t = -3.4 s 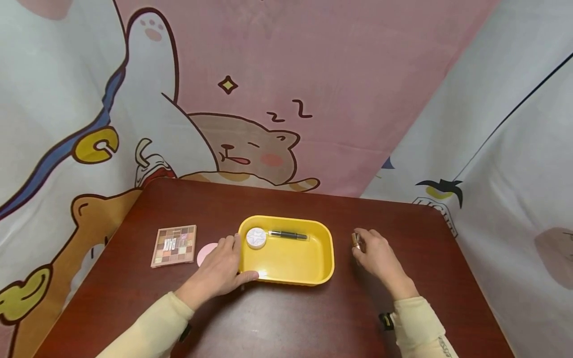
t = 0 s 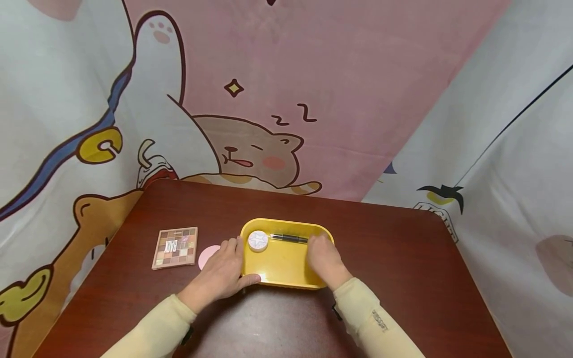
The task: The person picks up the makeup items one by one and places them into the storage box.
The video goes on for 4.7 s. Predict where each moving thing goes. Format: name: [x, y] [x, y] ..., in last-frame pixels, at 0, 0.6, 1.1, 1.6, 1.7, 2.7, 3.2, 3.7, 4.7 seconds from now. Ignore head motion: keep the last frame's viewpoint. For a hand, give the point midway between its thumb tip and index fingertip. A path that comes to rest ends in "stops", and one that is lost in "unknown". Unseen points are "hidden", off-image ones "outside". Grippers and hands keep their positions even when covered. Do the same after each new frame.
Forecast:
right hand: [322, 246] [321, 247] [320, 246] [323, 244] [324, 243] [329, 246] [328, 254] [329, 258] [322, 262]

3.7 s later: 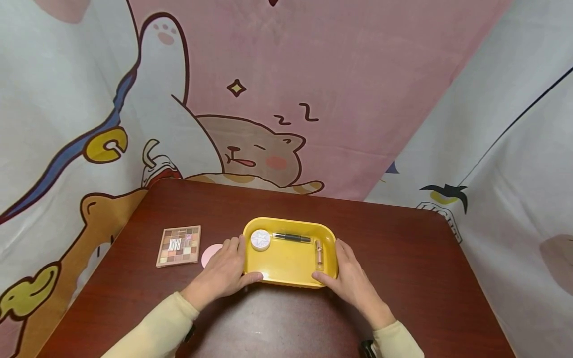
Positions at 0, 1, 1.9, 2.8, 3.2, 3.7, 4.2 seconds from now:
left hand: [259, 257] [258, 256] [259, 255] [231, 256] [231, 257] stops

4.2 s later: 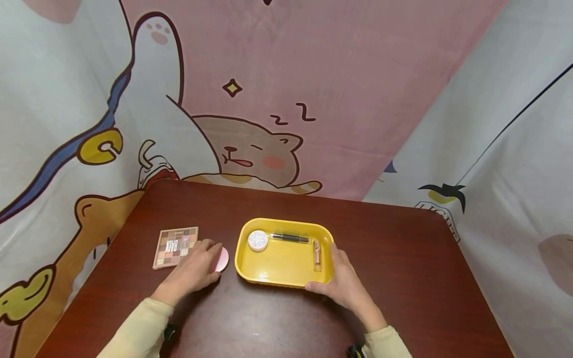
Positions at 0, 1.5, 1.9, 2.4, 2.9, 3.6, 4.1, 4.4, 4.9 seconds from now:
round pink compact: [218, 259] [220, 251] [223, 249] [230, 251] [243, 251] [262, 253] [272, 254] [276, 255] [279, 255]
left hand: [225, 261] [230, 250] [232, 249] [239, 249] [252, 254] [271, 256] [282, 257] [286, 260] [288, 261]

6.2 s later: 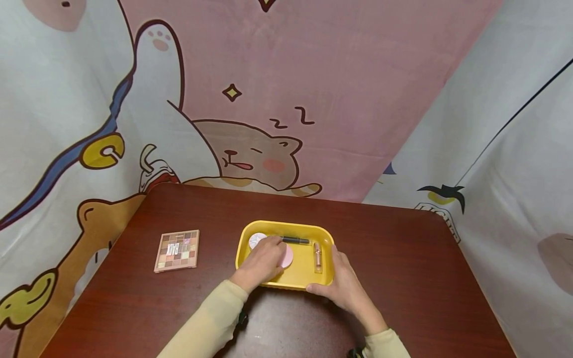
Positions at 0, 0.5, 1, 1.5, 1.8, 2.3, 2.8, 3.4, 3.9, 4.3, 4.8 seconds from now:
left hand: [288, 264] [287, 262] [286, 253] [279, 251] [274, 252] [251, 245] [217, 246] [193, 249] [188, 251] stops

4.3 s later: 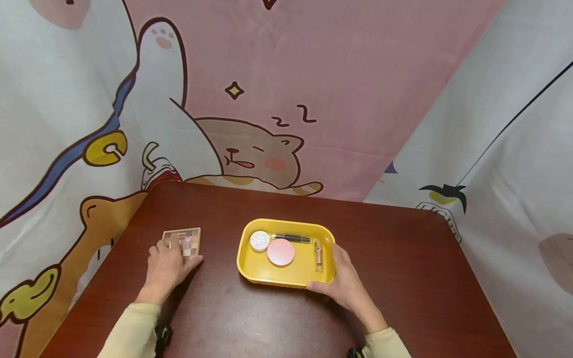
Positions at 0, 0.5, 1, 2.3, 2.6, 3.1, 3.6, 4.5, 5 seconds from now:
square eyeshadow palette: [179, 248] [179, 247] [181, 248] [197, 243] [204, 240] [210, 237] [215, 236] [234, 236] [249, 238]
left hand: [192, 253] [191, 251] [190, 251] [202, 245] [206, 241] [213, 241] [217, 240] [238, 241] [251, 243]

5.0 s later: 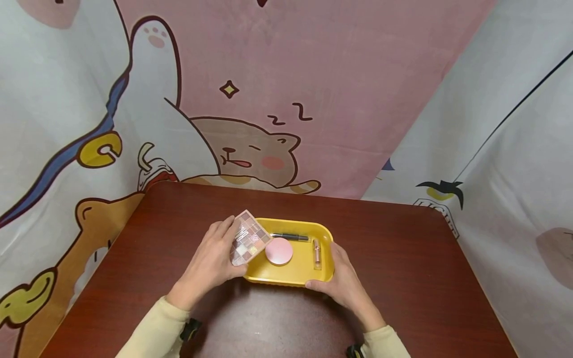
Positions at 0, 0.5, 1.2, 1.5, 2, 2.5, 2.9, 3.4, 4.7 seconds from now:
square eyeshadow palette: [246, 238] [254, 238] [268, 243] [276, 246] [285, 248] [290, 251] [294, 255] [295, 260] [296, 264]
left hand: [248, 242] [257, 243] [272, 247] [280, 249] [290, 252] [297, 253] [302, 258] [307, 262] [296, 254]

